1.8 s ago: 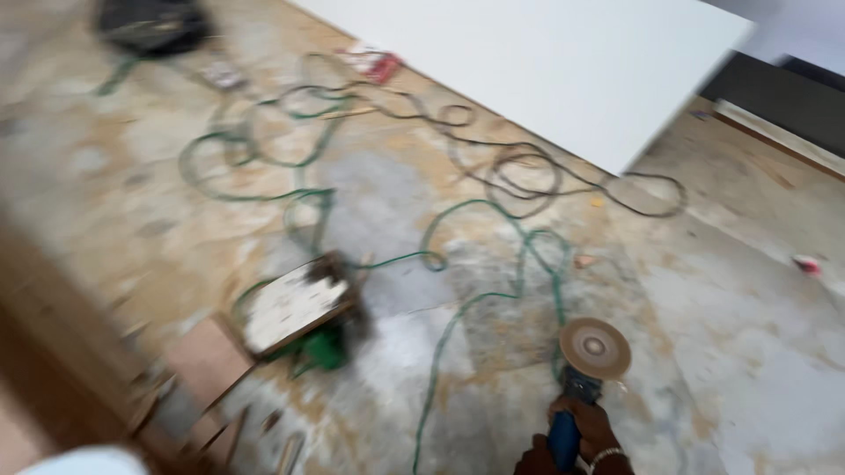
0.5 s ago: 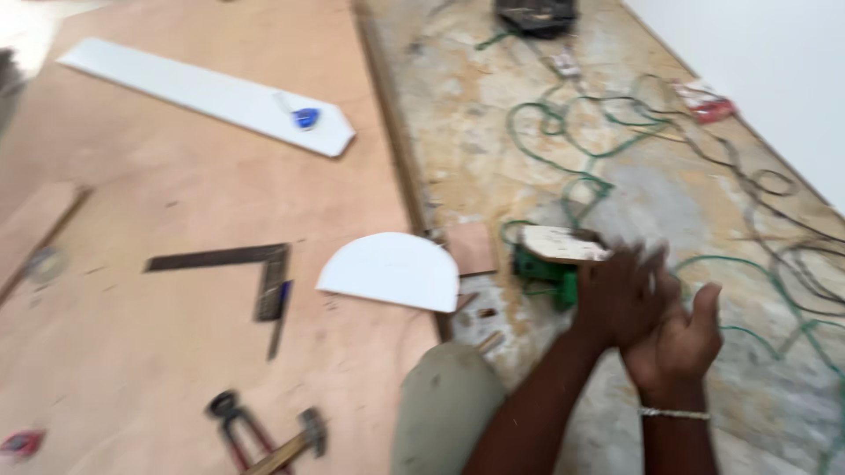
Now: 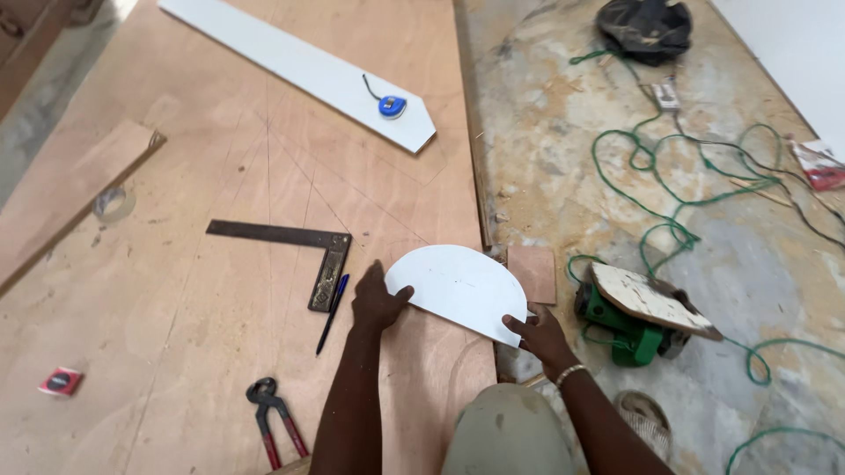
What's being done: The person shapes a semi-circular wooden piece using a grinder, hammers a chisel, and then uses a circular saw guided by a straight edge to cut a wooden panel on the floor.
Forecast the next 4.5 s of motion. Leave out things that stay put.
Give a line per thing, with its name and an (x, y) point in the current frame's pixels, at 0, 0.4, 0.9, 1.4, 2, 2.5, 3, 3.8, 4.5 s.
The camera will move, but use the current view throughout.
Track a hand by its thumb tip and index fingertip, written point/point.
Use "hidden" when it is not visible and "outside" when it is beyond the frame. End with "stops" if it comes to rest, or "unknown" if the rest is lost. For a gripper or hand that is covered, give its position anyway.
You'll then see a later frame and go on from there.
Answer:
white semicircular board: (458, 290) (426, 276) stops
wooden-handled hammer: (265, 469) (265, 469) (265, 469) (320, 435) (362, 420) stops
red-handled pincers: (276, 425) (276, 425) (276, 425) (276, 425) (277, 409) (413, 333) (466, 287) (458, 245) (447, 249)
left hand: (411, 294)/(373, 265) (331, 354)/(288, 336) (331, 350)/(310, 343) (318, 441)/(304, 415) (296, 397)/(258, 402) (410, 287)/(426, 303) (459, 275)/(478, 283) (404, 256)/(391, 242) (401, 253)/(388, 235)
right hand: (507, 323)/(520, 312) (522, 316)/(534, 301) (421, 381)/(417, 352) (342, 430)/(346, 428) (372, 405)/(375, 389) (399, 380)/(381, 333) (460, 291)/(461, 247) (462, 251)/(473, 198) (440, 237)/(425, 222)

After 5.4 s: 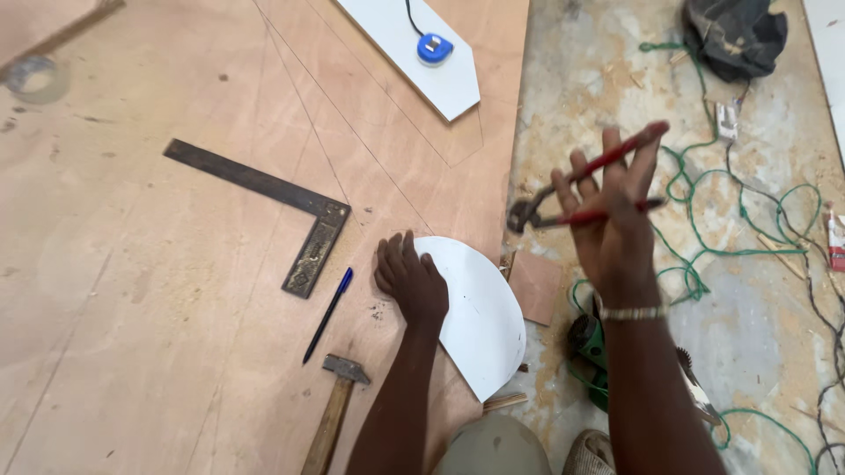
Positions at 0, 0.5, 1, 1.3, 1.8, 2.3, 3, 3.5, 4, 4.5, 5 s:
white semicircular board: (475, 311) (475, 311) (470, 310) (456, 311) (449, 316) (456, 295) (434, 314) stops
red-handled pincers: (584, 195) (319, 365) (209, 359) stops
long white-faced plywood strip: hidden hidden hidden hidden hidden hidden (539, 237) (532, 284) (597, 238) (603, 197) (540, 194)
left hand: (425, 260)/(409, 239) (337, 353)/(326, 351) (275, 333)/(233, 309) (339, 326)/(330, 302) (382, 331)/(355, 311) (480, 280)/(463, 249) (482, 312)/(461, 288) (514, 396)/(488, 358) (564, 416)/(526, 347) (487, 370)/(493, 315) (512, 381)/(501, 342)
right hand: (605, 183)/(652, 133) outside/(412, 420) (515, 348)/(531, 314) (511, 331)/(543, 302) (514, 336)/(519, 317) (524, 267)/(530, 264) (554, 352)/(554, 367) (531, 394)/(529, 362) (556, 326)/(570, 310) (567, 217)/(587, 210) (520, 204)/(535, 200)

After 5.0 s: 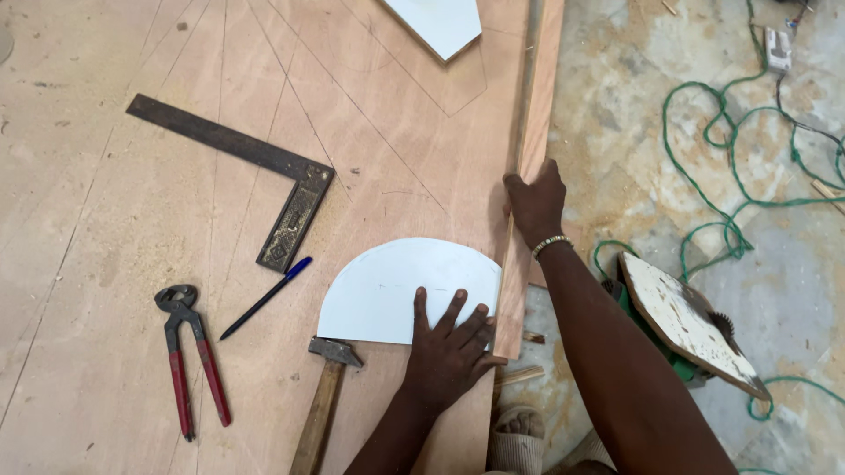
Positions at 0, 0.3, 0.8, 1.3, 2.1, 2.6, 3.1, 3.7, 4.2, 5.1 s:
wooden-handled hammer: (319, 412) (319, 412) (319, 412) (319, 412) (319, 412) (219, 469) (222, 460) stops
long white-faced plywood strip: (532, 165) (520, 165) (517, 162) (517, 176) (522, 166) (523, 145) (510, 147) (513, 162) (511, 165) (517, 151)
left hand: (504, 364)/(491, 325) (500, 363)/(491, 329) (501, 360)/(491, 330) (496, 361)/(489, 333) (438, 369)/(421, 331) (297, 401)/(276, 379) (493, 285)/(482, 274) (506, 298)/(486, 277) (521, 247)/(490, 229) (444, 302)/(410, 248)
right hand: (511, 177)/(528, 172) (498, 179)/(523, 172) (510, 261)/(517, 252) (507, 283)/(508, 285) (514, 309)/(521, 291) (509, 307)/(511, 298) (494, 330)/(506, 306) (500, 344)/(515, 318) (501, 353)/(511, 323) (488, 345)/(510, 309)

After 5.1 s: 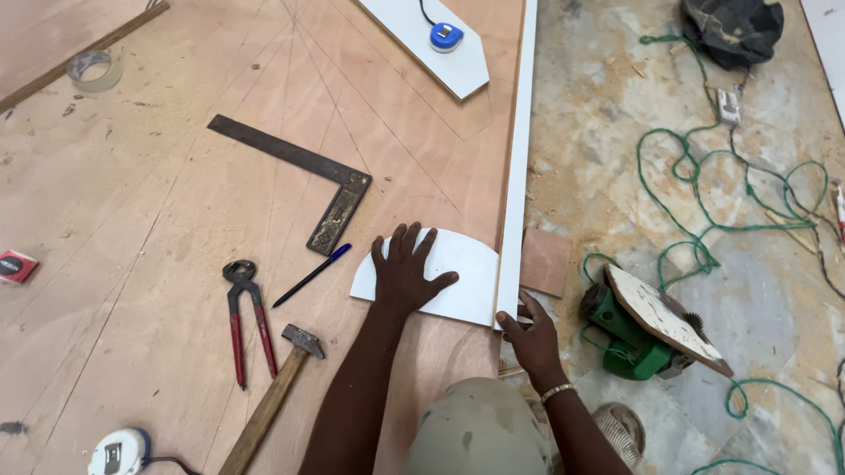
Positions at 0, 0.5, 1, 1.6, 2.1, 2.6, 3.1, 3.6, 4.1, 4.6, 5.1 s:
blue-capped pen: (312, 276) (312, 276) (322, 257) (555, 231) (533, 295) (536, 311) (527, 302) (524, 258) (519, 265) (511, 277) (515, 295)
long white-faced plywood strip: (519, 152) (518, 147) (515, 144) (513, 155) (510, 177) (518, 183) (511, 182) (508, 187) (510, 179) (506, 178) (500, 184)
left hand: (459, 276)/(431, 232) (442, 278)/(419, 240) (319, 270)/(313, 269) (496, 309)/(481, 298) (495, 309)/(483, 310) (502, 324)/(488, 310) (491, 320)/(480, 308) (493, 321)/(483, 313) (491, 320)/(480, 311) (488, 321)/(476, 312) (488, 320)/(473, 310)
right hand: (496, 313)/(515, 288) (493, 314)/(514, 287) (521, 303)/(554, 280) (549, 232)/(554, 235) (501, 285)/(503, 278) (505, 307)/(507, 301) (505, 291)/(507, 286) (498, 262)/(506, 264) (495, 276)/(502, 274) (491, 281)/(503, 260) (490, 306)/(499, 271)

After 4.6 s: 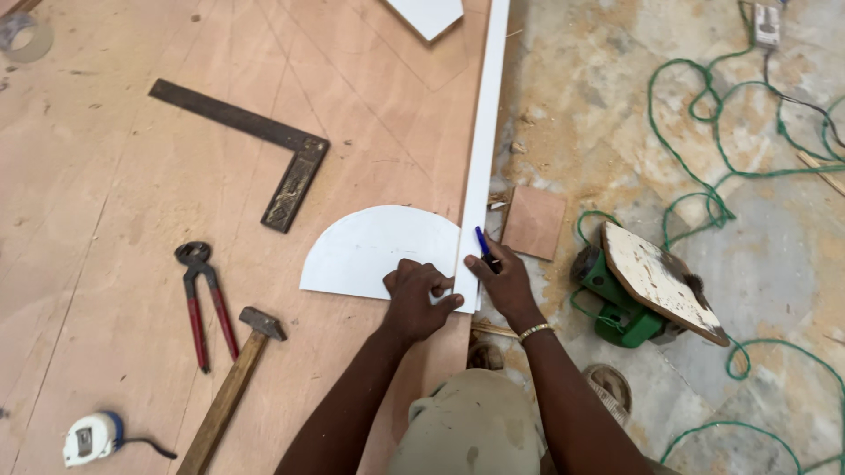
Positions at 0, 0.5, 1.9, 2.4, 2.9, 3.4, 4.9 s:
white semicircular board: (384, 255) (384, 255) (384, 255) (384, 255) (384, 255) (384, 255) (357, 306)
blue-capped pen: (487, 256) (485, 278) (439, 202) (430, 213) (433, 203) (427, 212) (558, 277)
long white-faced plywood strip: (483, 145) (476, 152) (466, 143) (466, 143) (466, 143) (466, 143) (516, 104)
left hand: (460, 304)/(448, 295) (461, 303)/(446, 293) (461, 305)/(453, 297) (461, 305)/(453, 297) (461, 305)/(454, 297) (461, 305)/(454, 297) (438, 325)/(425, 276)
right hand: (466, 260)/(482, 236) (461, 290)/(476, 248) (446, 244)/(447, 237) (442, 250)/(446, 239) (445, 240)/(448, 231) (443, 247)/(447, 234) (527, 293)/(554, 268)

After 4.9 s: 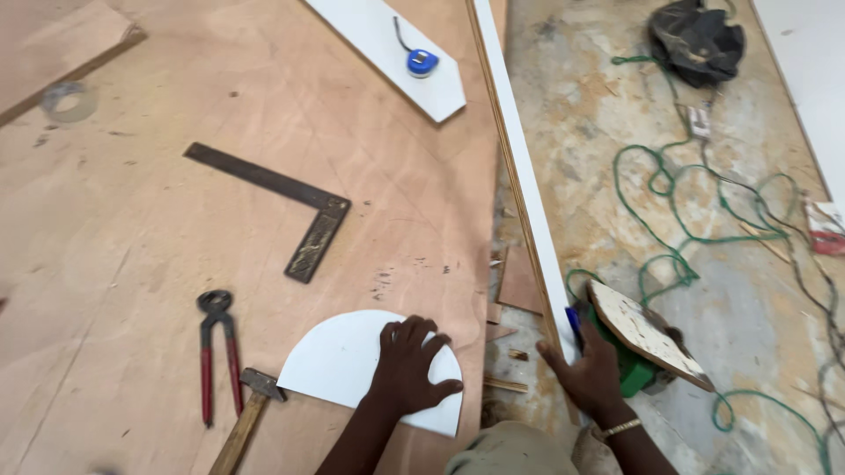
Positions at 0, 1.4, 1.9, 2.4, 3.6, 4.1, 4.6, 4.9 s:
white semicircular board: (372, 367) (374, 389) stops
blue-capped pen: (577, 332) (439, 344) (310, 353) (168, 362) stops
long white-faced plywood strip: (524, 178) (296, 255) stops
metal try square: (301, 191) (301, 191) (301, 191) (301, 191) (505, 250) (509, 246) (501, 240) (494, 245)
green circular saw with white base: (634, 338) (634, 338) (634, 338) (634, 338) (634, 338) (634, 338) (634, 338) (653, 357)
left hand: (457, 384)/(442, 334) (420, 327)/(407, 299) (256, 373)/(256, 364) (264, 287)/(236, 261) (485, 306)/(483, 272) (479, 302)/(507, 262) (475, 299)/(505, 268) (464, 295)/(500, 265)
right hand: (544, 349)/(566, 324) (453, 346)/(454, 330) (457, 346)/(449, 339) (475, 359)/(471, 352) (544, 278)/(527, 284) (520, 276)/(518, 288) (670, 436)/(651, 432) (649, 400)/(627, 388)

